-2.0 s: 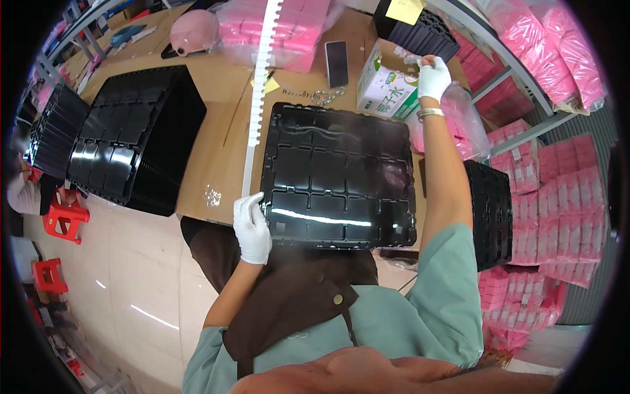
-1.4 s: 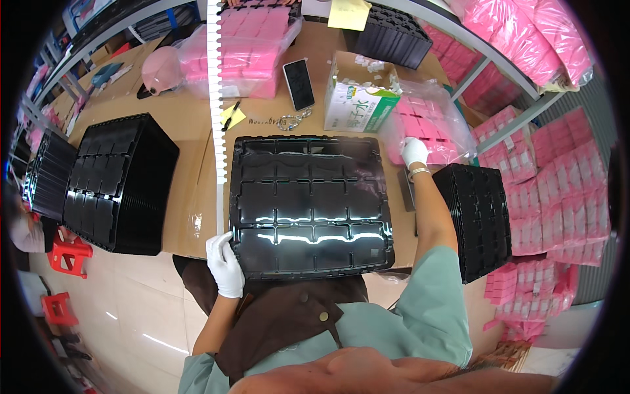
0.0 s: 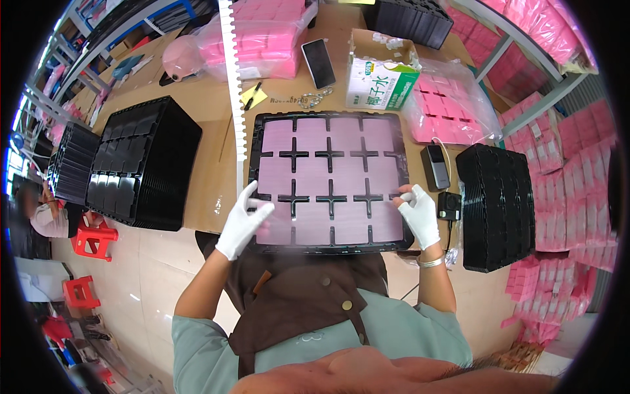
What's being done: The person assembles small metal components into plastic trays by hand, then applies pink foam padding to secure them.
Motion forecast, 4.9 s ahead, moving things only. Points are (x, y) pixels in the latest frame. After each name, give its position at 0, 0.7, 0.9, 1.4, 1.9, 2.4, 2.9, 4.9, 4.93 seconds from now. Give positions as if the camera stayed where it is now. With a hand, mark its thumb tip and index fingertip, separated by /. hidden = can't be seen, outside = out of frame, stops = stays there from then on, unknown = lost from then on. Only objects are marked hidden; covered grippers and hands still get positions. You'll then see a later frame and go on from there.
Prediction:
black plastic tray: (330, 181) (330, 181) (330, 181) (330, 181) (331, 176) (332, 180) (330, 177) (122, 159) (122, 159)
long white strip of adhesive tabs: (237, 108) (237, 108) (237, 108) (237, 108) (237, 108) (237, 108) (237, 108) (225, 119) (220, 122)
left hand: (269, 205)/(257, 185) (307, 158)/(287, 130) (305, 149)/(280, 121) (299, 150)/(280, 130) (270, 256)/(274, 236) (259, 230)/(249, 214) (256, 215)/(245, 208) (241, 142)/(245, 146) (238, 145)/(242, 148)
right hand: (395, 200)/(400, 196) (352, 164)/(368, 133) (359, 151)/(380, 126) (362, 154)/(383, 127) (389, 251)/(390, 231) (418, 221)/(423, 214) (405, 220)/(422, 208) (316, 177)/(313, 174) (307, 165)/(305, 163)

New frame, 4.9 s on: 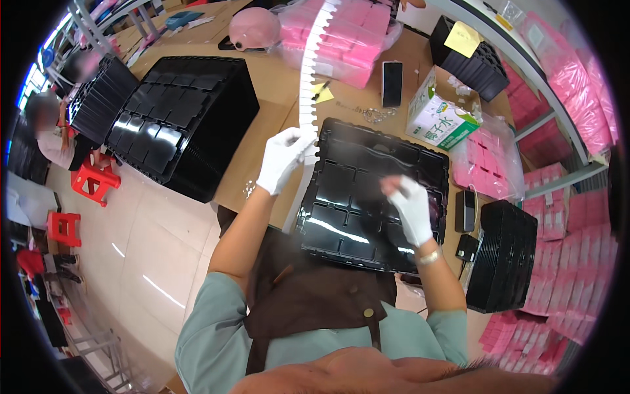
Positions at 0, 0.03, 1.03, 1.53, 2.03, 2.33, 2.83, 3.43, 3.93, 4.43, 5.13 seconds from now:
long white strip of adhesive tabs: (307, 108) (305, 109) (273, 116) (286, 122) (290, 109) (288, 112) (323, 118) (310, 107) (329, 103) (328, 120) (314, 112)
small white adhesive tab: hidden hidden hidden (302, 166) (330, 191) (317, 230) stops
small white adhesive tab: hidden hidden hidden hidden hidden hidden (335, 166) (437, 162) (438, 167) stops
left hand: (314, 136)/(314, 140) (312, 138)/(313, 142) (274, 146)/(283, 145) (293, 155)/(298, 153) (299, 130)/(303, 132) (295, 137)/(300, 141) (321, 140)/(327, 142) (311, 129)/(318, 136) (338, 139)/(340, 145) (328, 136)/(335, 135) (311, 133)/(320, 135)
right hand: (380, 193)/(376, 189) (377, 180)/(373, 177) (345, 132)/(349, 133) (306, 169)/(308, 165) (342, 181)/(344, 178) (321, 228)/(322, 221) (333, 172)/(336, 169) (436, 163)/(437, 165) (353, 165)/(354, 157) (367, 182)/(372, 179) (426, 253)/(426, 253)

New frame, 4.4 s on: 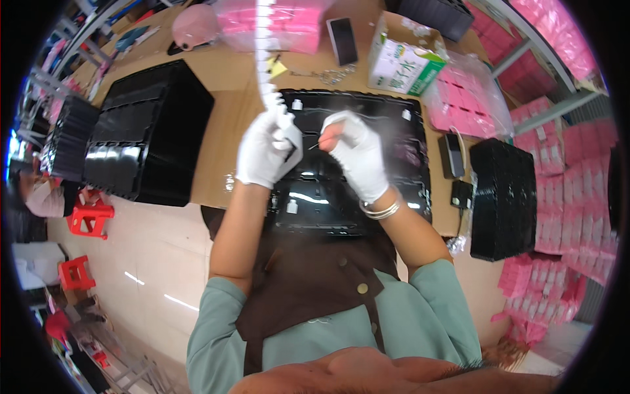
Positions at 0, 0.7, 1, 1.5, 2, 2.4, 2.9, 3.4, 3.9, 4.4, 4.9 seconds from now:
long white strip of adhesive tabs: (269, 94) (253, 90) (242, 92) (237, 96) (246, 95) (243, 97) (241, 97) (241, 98) (252, 99) (258, 85) (258, 85)
small white adhesive tab: (292, 207) (292, 207) (292, 207) (292, 207) (292, 207) (292, 207) (292, 207) (292, 207) (289, 209) (291, 208) (419, 30)
small white adhesive tab: (407, 115) (407, 115) (407, 115) (405, 115) (403, 114) (383, 97) hidden hidden hidden hidden hidden
left hand: (273, 110)/(281, 107) (255, 112)/(265, 111) (243, 115)/(254, 113) (238, 123)/(246, 125) (245, 122)/(252, 125) (242, 123)/(249, 125) (236, 128)/(244, 126) (239, 125)/(246, 124) (253, 134)/(245, 124) (252, 152)/(239, 139) (294, 200)/(289, 188)
right hand: (322, 146)/(326, 142) (414, 207)/(414, 207) (422, 210)/(421, 209) (409, 112)/(409, 110) (405, 113)/(408, 110) (391, 95)/(388, 93) (302, 103)/(303, 105) (305, 96)/(303, 100) (301, 211)/(300, 211) (303, 200)/(301, 200) (419, 28)/(421, 28)

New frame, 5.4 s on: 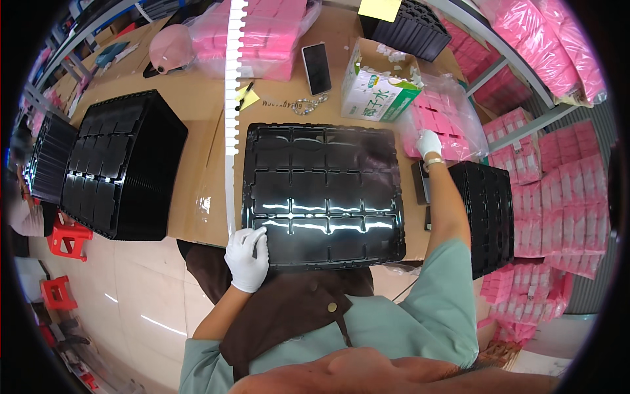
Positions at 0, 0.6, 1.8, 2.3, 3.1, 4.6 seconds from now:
pink slotted foam sheet: (439, 122) (409, 104) (325, 193) stops
left hand: (263, 237)/(263, 230) (325, 180)/(341, 171) (257, 232)/(238, 203) (256, 222)/(241, 198) (289, 176)/(274, 154) (262, 240)/(242, 215)
right hand: (419, 137)/(418, 135) (405, 131)/(403, 133) (384, 214)/(389, 212) (395, 202)/(407, 194) (356, 186)/(376, 157) (382, 235)/(402, 221)

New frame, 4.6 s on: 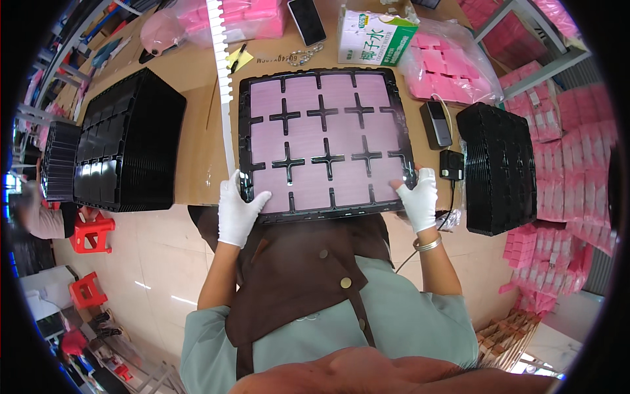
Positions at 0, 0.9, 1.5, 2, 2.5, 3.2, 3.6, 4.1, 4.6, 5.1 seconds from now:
black plastic tray: (325, 141) (78, 131) (105, 141) stops
long white strip of adhesive tabs: (223, 74) (223, 74) (223, 74) (212, 24) (114, 87) (140, 132) (199, 109) (217, 114) (227, 120) (225, 125)
small white adhesive tab: hidden hidden hidden hidden hidden hidden hidden (231, 147) (264, 96) (261, 98)
left hand: (266, 195)/(244, 172) (96, 185)/(86, 171) (130, 179)/(122, 165) (228, 76)/(237, 81) (100, 271)/(102, 272) (127, 344)/(118, 339) (151, 162)/(166, 136) (205, 139)/(212, 130) (203, 155)/(211, 151) (218, 152)/(227, 148)
right hand: (394, 183)/(415, 169) (277, 97)/(274, 93) unknown

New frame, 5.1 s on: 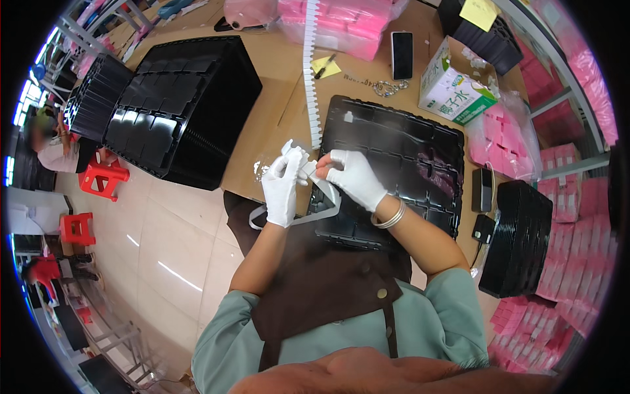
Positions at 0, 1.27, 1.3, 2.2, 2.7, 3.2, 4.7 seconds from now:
long white strip of adhesive tabs: (315, 133) (321, 135) (321, 132) (328, 131) (326, 134) (330, 137) (322, 135)
small white adhesive tab: (312, 168) (329, 221) stops
small white adhesive tab: hidden (338, 185) (341, 189) (453, 145) stops
left hand: (296, 155)/(303, 153) (312, 158)/(324, 156) (312, 156)/(325, 155) (340, 171)/(344, 170) (323, 172)/(325, 174) (325, 175)/(329, 177) (327, 179)/(332, 179)
right hand: (318, 173)/(320, 170) (345, 187)/(345, 183) (349, 188)/(349, 182) (353, 188)/(354, 182) (431, 201)/(437, 198) (437, 236)/(441, 235) (453, 138)/(452, 138)

